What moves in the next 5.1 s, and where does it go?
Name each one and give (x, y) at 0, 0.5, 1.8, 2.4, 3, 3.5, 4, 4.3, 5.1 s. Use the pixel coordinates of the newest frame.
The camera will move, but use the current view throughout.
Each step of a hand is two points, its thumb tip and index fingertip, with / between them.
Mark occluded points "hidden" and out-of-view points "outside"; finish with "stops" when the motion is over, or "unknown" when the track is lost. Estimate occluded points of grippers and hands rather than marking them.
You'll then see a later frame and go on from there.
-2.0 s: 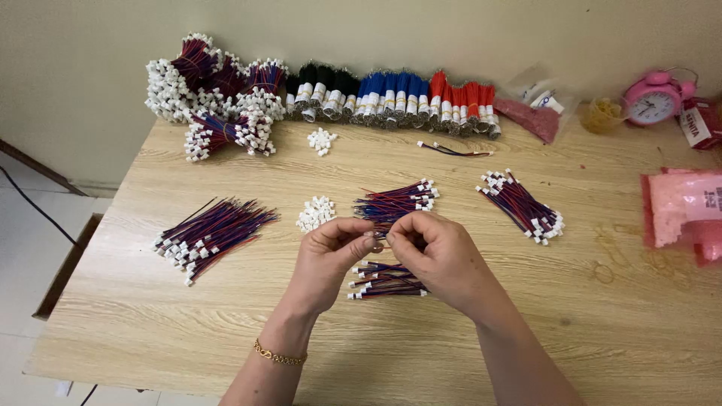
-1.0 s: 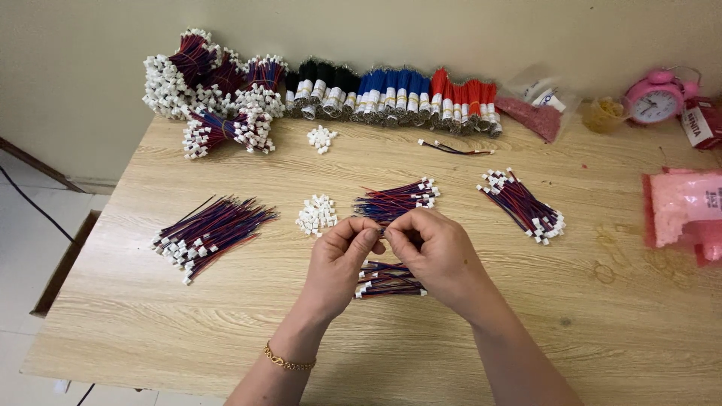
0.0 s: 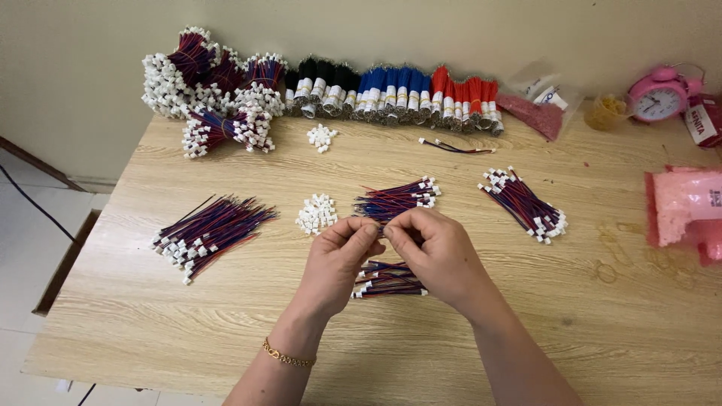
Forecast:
red, blue and black wire lead: (384, 228) (387, 227) (388, 232) (387, 232) (389, 234) (389, 233) (402, 235) (396, 231) (402, 234)
small white connector housing: hidden (372, 224) (377, 231) (376, 231) (378, 232) (380, 233) (380, 237) (376, 226) (380, 231)
left hand: (375, 228)/(377, 229) (366, 227)/(372, 214) (374, 233)/(376, 223) (374, 234)/(376, 222) (377, 234)/(379, 223) (379, 235)/(381, 224) (381, 238)/(383, 231) (373, 229)/(376, 219) (377, 232)/(379, 223)

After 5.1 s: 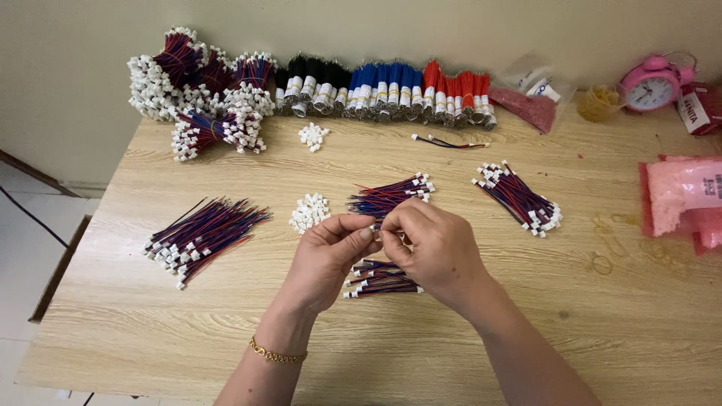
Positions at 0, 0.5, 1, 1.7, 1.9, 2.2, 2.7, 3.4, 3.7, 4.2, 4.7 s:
red, blue and black wire lead: (395, 232) (392, 248) (391, 260) hidden hidden hidden hidden hidden hidden hidden hidden
red, blue and black wire lead: hidden (387, 232) (389, 233) (404, 230) (403, 218) (397, 216) (385, 219) (388, 216) stops
small white connector housing: (373, 229) (365, 244) hidden hidden hidden hidden hidden hidden hidden hidden hidden
left hand: (370, 231)/(372, 221) (365, 250)/(365, 241) (360, 259)/(363, 249) (395, 230)/(404, 228) (371, 231)/(380, 232) (363, 218)/(373, 223) (365, 213)/(381, 224) (375, 219)/(378, 212) (373, 213)/(379, 212) stops
right hand: (386, 228)/(391, 236) (427, 223)/(426, 213) (402, 242)/(405, 235) (409, 233)/(406, 231) (434, 221)/(433, 217) (430, 201)/(427, 194) (396, 218)/(395, 221) (402, 217)/(398, 223) (397, 216)/(394, 222) (399, 215)/(397, 221) (402, 210)/(394, 214)

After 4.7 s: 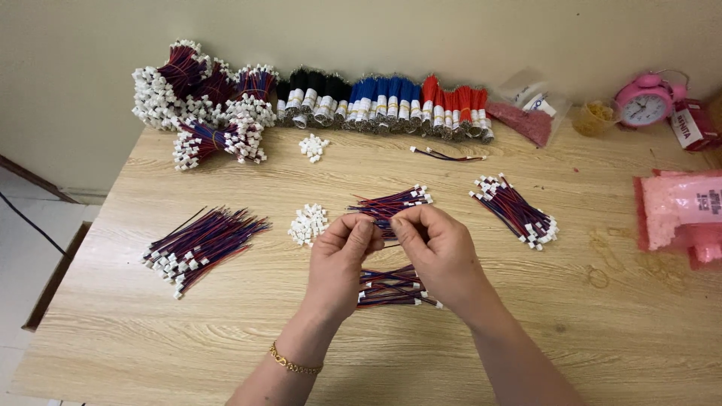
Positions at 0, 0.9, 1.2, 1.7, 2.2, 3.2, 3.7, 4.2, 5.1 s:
red, blue and black wire lead: (385, 223) (387, 237) (391, 238) (394, 234) (381, 234) (385, 235) stops
left hand: (367, 221)/(373, 223) (295, 234)/(292, 225) (332, 245)/(326, 240) (341, 226)/(341, 218) (356, 234)/(364, 220) (360, 236)/(369, 227) stops
right hand: (399, 222)/(392, 226) (381, 240)/(383, 242) (376, 242)/(377, 246) (382, 237)/(382, 240) (385, 236)/(386, 245) (389, 241)/(390, 249) (388, 237)/(391, 247) stops

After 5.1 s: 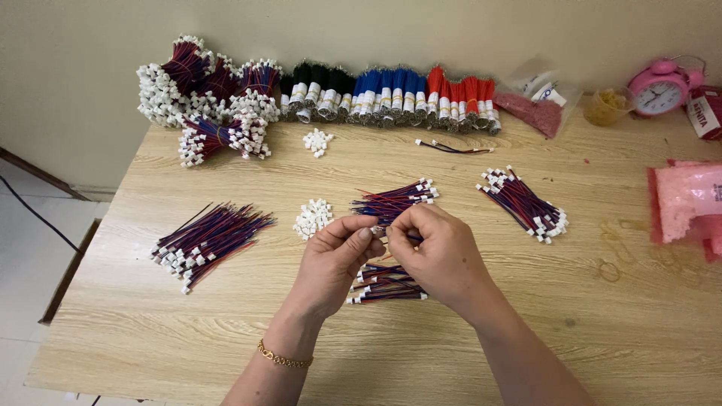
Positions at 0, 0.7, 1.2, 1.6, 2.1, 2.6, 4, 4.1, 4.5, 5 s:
red, blue and black wire lead: (391, 230) (393, 232) (392, 232) (393, 231) (404, 234) (415, 226) (407, 226) (412, 217) (398, 267) hidden
red, blue and black wire lead: hidden hidden hidden hidden hidden hidden hidden hidden (403, 232) (427, 217)
small white connector housing: (376, 230) (377, 232) (376, 232) (377, 232) (385, 231) (390, 214) hidden hidden hidden hidden
left hand: (367, 232)/(375, 222) (367, 232)/(374, 223) (367, 233)/(375, 223) (367, 233)/(375, 223) (378, 230)/(384, 220) (384, 216)/(389, 204) (385, 221)/(390, 212) (382, 222)/(384, 211) (365, 273)/(374, 266) (416, 235)/(417, 205)
right hand: (394, 229)/(399, 238) (394, 232)/(397, 241) (392, 233)/(397, 243) (393, 232)/(398, 241) (394, 231)/(399, 240) (404, 232)/(399, 224) (401, 225)/(406, 226) (416, 217)/(415, 212) (432, 243)/(435, 231) (445, 218)/(440, 212)

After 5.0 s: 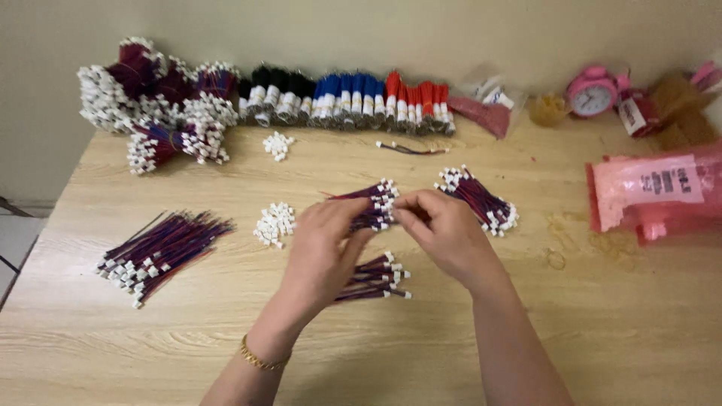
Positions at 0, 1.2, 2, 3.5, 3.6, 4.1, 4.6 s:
red, blue and black wire lead: (381, 214) (353, 221) (351, 218) (360, 232) (361, 233) (348, 235) (356, 241)
left hand: (371, 232)/(370, 203) (333, 221)/(342, 218) (337, 222)/(341, 224) (275, 247)/(281, 246) (292, 238)/(293, 237) (319, 228)/(331, 223) (322, 232)/(336, 226)
right hand: (399, 214)/(394, 208) (368, 217)/(367, 220) (363, 214)/(356, 216) (351, 233)/(351, 233) (349, 230)/(349, 232) (343, 236)/(345, 240) (346, 240)/(349, 244)

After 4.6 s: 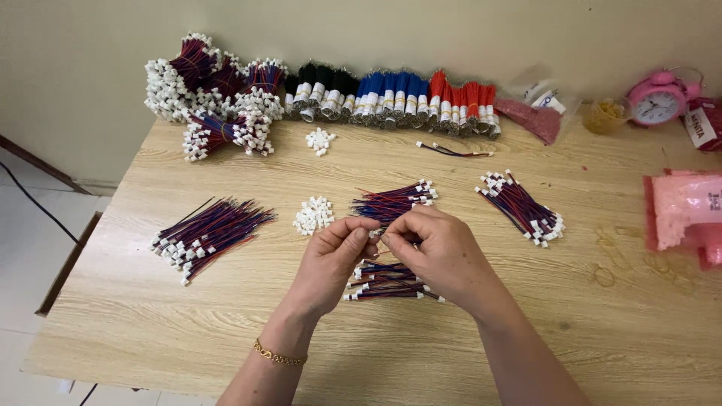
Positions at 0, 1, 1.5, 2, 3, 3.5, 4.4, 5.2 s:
red, blue and black wire lead: hidden hidden hidden hidden hidden (418, 223) (431, 222) (391, 226)
left hand: (363, 228)/(377, 223) (375, 227)/(381, 222) (371, 221)/(379, 217) (364, 218)/(373, 215) (371, 224)/(380, 221) (370, 251)/(373, 245) (429, 233)/(428, 204) (380, 231)/(383, 235)
right hand: (388, 237)/(391, 242) (389, 226)/(393, 234) (382, 224)/(385, 232) (385, 229)/(387, 236) (394, 224)/(396, 236) (444, 232)/(447, 221) (438, 229)/(434, 220) (399, 221)/(396, 218)

